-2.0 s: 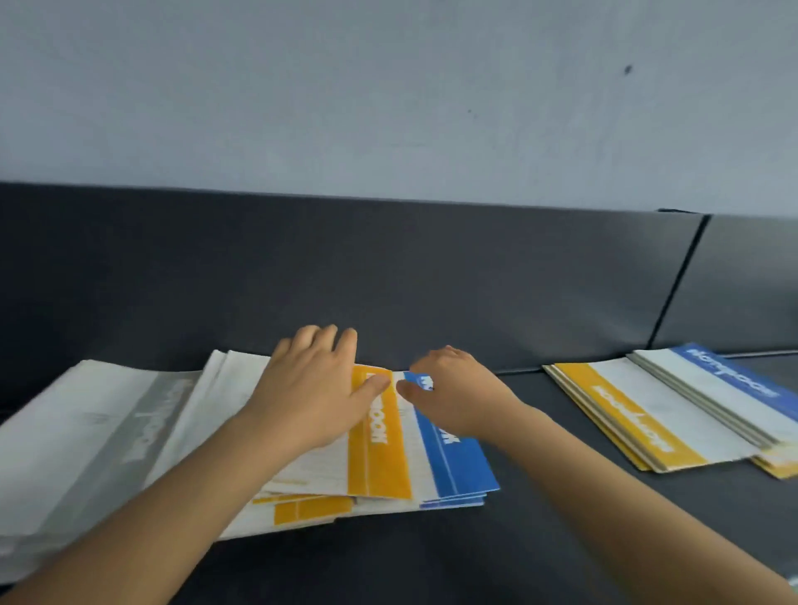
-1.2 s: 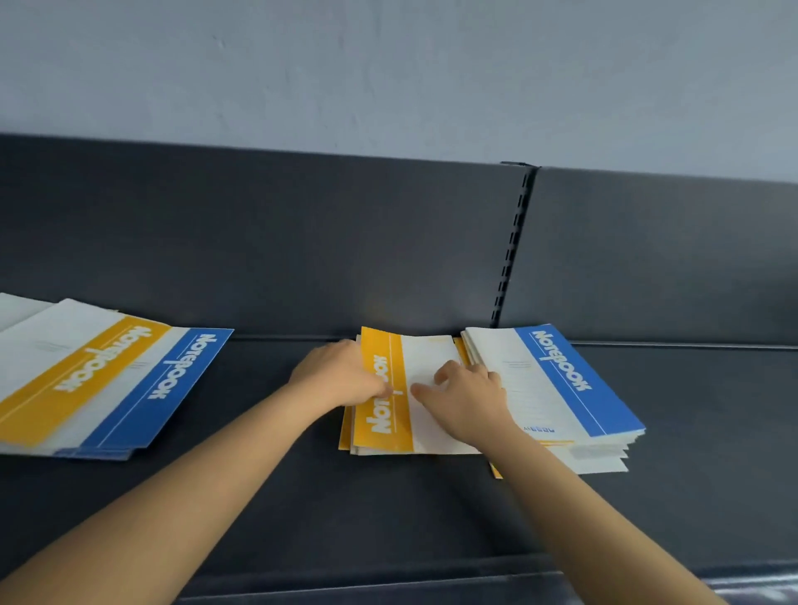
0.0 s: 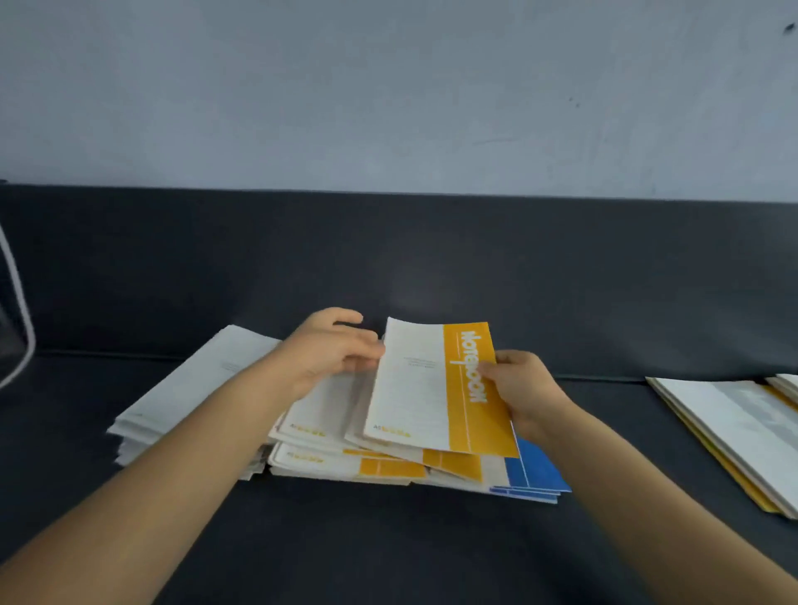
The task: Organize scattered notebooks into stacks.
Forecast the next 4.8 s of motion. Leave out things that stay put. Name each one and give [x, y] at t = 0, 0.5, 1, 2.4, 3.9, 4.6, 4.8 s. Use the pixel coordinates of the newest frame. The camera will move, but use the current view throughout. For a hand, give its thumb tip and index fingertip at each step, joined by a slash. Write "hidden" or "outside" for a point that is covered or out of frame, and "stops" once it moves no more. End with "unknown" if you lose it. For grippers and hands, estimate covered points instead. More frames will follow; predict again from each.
yellow-striped notebook: [436, 388] [368, 402] [353, 404] [364, 401] stops
gray-striped notebook: [744, 433] [744, 433] [744, 433] [740, 446] [290, 343] [223, 382] [223, 382]
left hand: [385, 352]/[369, 323] [355, 347]/[332, 320] [352, 368]/[335, 332] [797, 440]/[715, 390] [279, 350]/[270, 307] [266, 347]/[246, 315] [392, 346]/[360, 305]
right hand: [478, 365]/[467, 368] [392, 373]/[423, 367] [376, 365]/[406, 350] [795, 435]/[772, 409] [306, 339]/[321, 315] [276, 352]/[298, 348] [407, 355]/[415, 339]

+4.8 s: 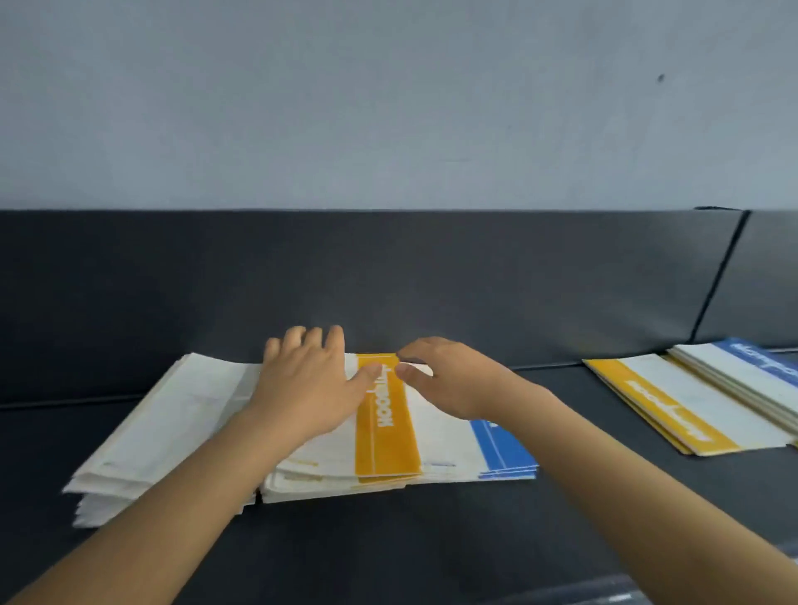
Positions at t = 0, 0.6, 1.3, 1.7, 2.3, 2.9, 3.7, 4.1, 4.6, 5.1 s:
yellow-striped notebook: [683, 402] [788, 397] [784, 380] [780, 414] [376, 395] [353, 407] stops
gray-striped notebook: hidden hidden [677, 415] [677, 415] [677, 415] [677, 415] [639, 410] [635, 376] [444, 364] [247, 397]
left hand: [380, 356]/[339, 320] [708, 408]/[653, 397] [665, 387]/[645, 366] [645, 362]/[617, 363] [366, 364]/[338, 328] [353, 387]/[338, 360] [702, 399]/[634, 378] [664, 370]/[621, 325] [451, 365]/[438, 325] [199, 375]/[183, 351]
right hand: [393, 362]/[395, 348] [703, 403]/[684, 363] [710, 391]/[678, 328] [662, 374]/[677, 372] [396, 363]/[411, 344] [373, 386]/[377, 360] [677, 399]/[657, 390] [671, 363]/[658, 345] [459, 362]/[460, 338] [228, 378]/[238, 360]

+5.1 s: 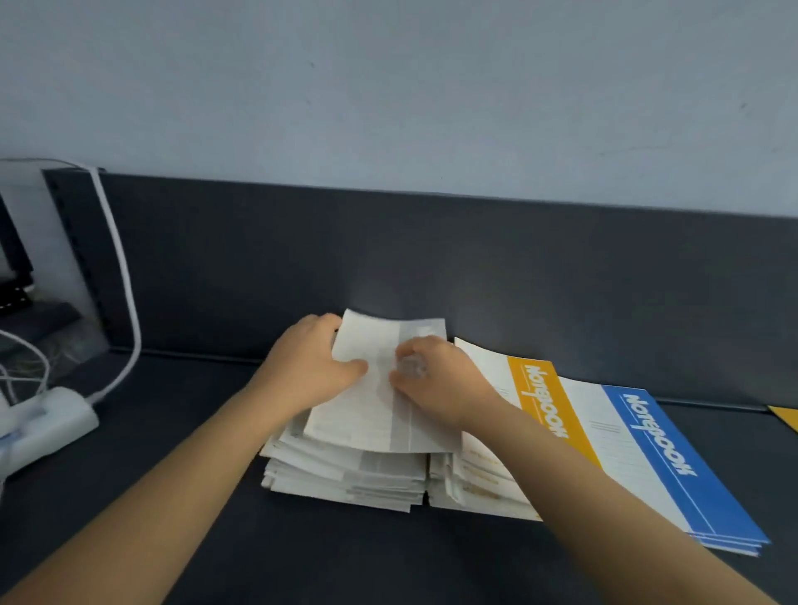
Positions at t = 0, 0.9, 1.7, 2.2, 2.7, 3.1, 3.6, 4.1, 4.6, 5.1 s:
gray-striped notebook: [387, 383] [366, 398] stops
yellow-striped notebook: [787, 415] [787, 415] outside outside outside outside outside [493, 414] [474, 397] [474, 397]
left hand: [366, 360]/[348, 332] [666, 402]/[623, 343] outside outside outside outside [763, 400]/[751, 387] [495, 382]/[475, 368] [617, 388]/[588, 359] outside
right hand: [392, 367]/[394, 348] [670, 412]/[668, 379] outside outside outside outside outside [532, 424]/[530, 389] [626, 426]/[611, 390] outside

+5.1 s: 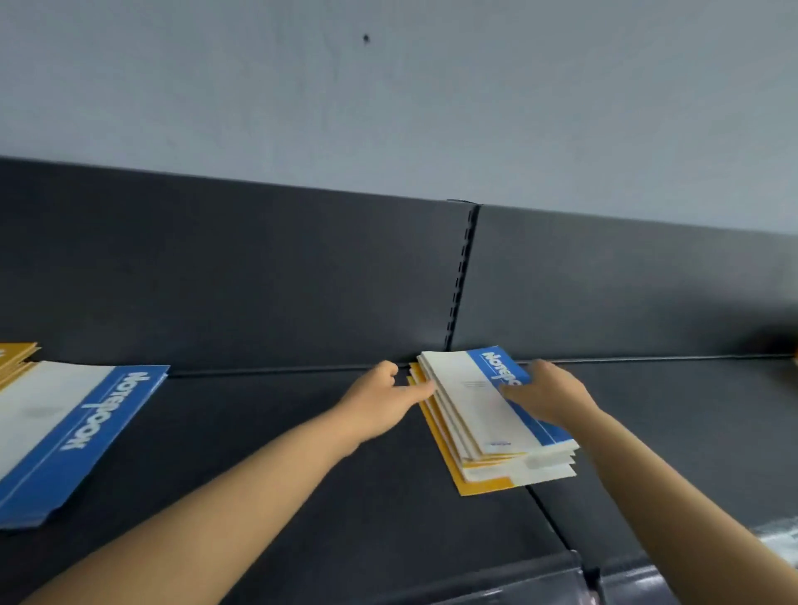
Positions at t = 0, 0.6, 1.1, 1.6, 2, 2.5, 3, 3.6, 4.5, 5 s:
blue-striped notebook: [493, 399] [444, 405] [409, 393] [87, 417] [56, 433] [115, 424] [111, 433] stops
stack of blue-striped notebooks: [62, 430] [62, 430] [62, 430] [62, 430] [15, 472] [95, 445] stops
yellow-striped notebook: hidden hidden hidden [410, 413] [410, 413] [410, 413] [426, 418] [396, 430] [379, 376] outside
left hand: [433, 380]/[400, 365] [446, 413]/[416, 389] [374, 376]/[363, 364] [77, 390]/[63, 332] [4, 430]/[58, 402] [71, 425]/[113, 393] [366, 381]/[348, 380] [383, 384]/[385, 344] [330, 347]/[338, 338] outside
right hand: [502, 386]/[524, 389] [455, 422]/[473, 398] [404, 387]/[442, 392] [123, 421]/[179, 393] [78, 414]/[118, 403] [155, 412]/[163, 412] [398, 371]/[420, 361] [370, 391]/[373, 317] [394, 352]/[398, 335] outside/[25, 346]

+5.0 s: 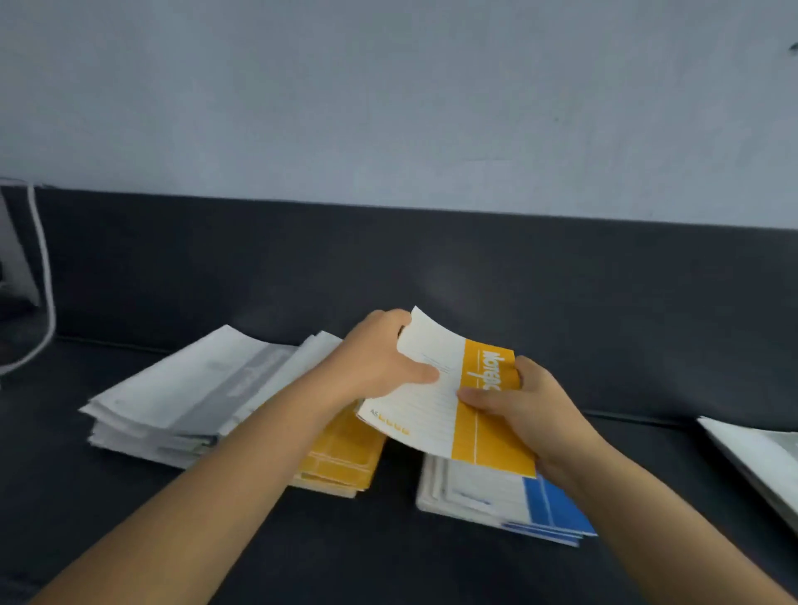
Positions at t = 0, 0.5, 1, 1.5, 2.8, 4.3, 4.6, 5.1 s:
yellow-striped notebook: [449, 395] [336, 400] stops
gray-striped notebook: [761, 462] [761, 462] [761, 462] outside [258, 347] hidden [207, 369] [207, 369]
yellow-striped notebook: hidden hidden hidden hidden hidden outside outside [646, 470]
left hand: [453, 379]/[428, 334] [321, 376]/[333, 346] [521, 427]/[510, 353] outside/[755, 444] [246, 328]/[259, 285] outside/[781, 449] outside/[747, 399] [582, 379]/[576, 325]
right hand: [456, 389]/[475, 370] [345, 387]/[371, 361] [554, 379]/[564, 407] outside [251, 341]/[279, 345] outside outside [589, 387]/[618, 396]

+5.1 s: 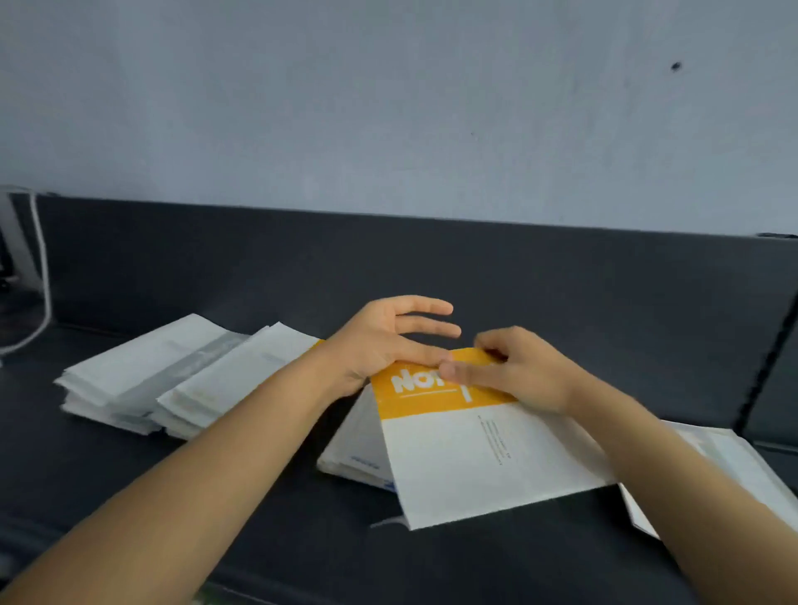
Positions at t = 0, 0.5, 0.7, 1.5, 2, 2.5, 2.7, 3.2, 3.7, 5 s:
yellow-striped notebook: [486, 437] [313, 280] [284, 301] [257, 384] stops
gray-striped notebook: [717, 474] [717, 474] [717, 474] [717, 474] [713, 492] [662, 430] [558, 385] [173, 317] [117, 347] [244, 339]
yellow-striped notebook: hidden hidden hidden hidden hidden [773, 521] [773, 521] hidden hidden [675, 434]
left hand: [446, 360]/[453, 315] [222, 321]/[264, 288] [256, 267]/[268, 258] [283, 347]/[292, 310] [595, 460]/[556, 408] [613, 415]/[613, 374] [525, 381]/[520, 336] [194, 327]/[203, 295] [146, 324]/[182, 314] [587, 416]/[607, 388]
right hand: [431, 363]/[477, 375] [351, 205]/[348, 229] [314, 256]/[315, 288] [312, 357]/[336, 348] [636, 445]/[666, 442] [682, 421]/[696, 393] [576, 376]/[583, 339] [211, 320]/[240, 303] [181, 338]/[220, 338] [641, 425]/[632, 400]

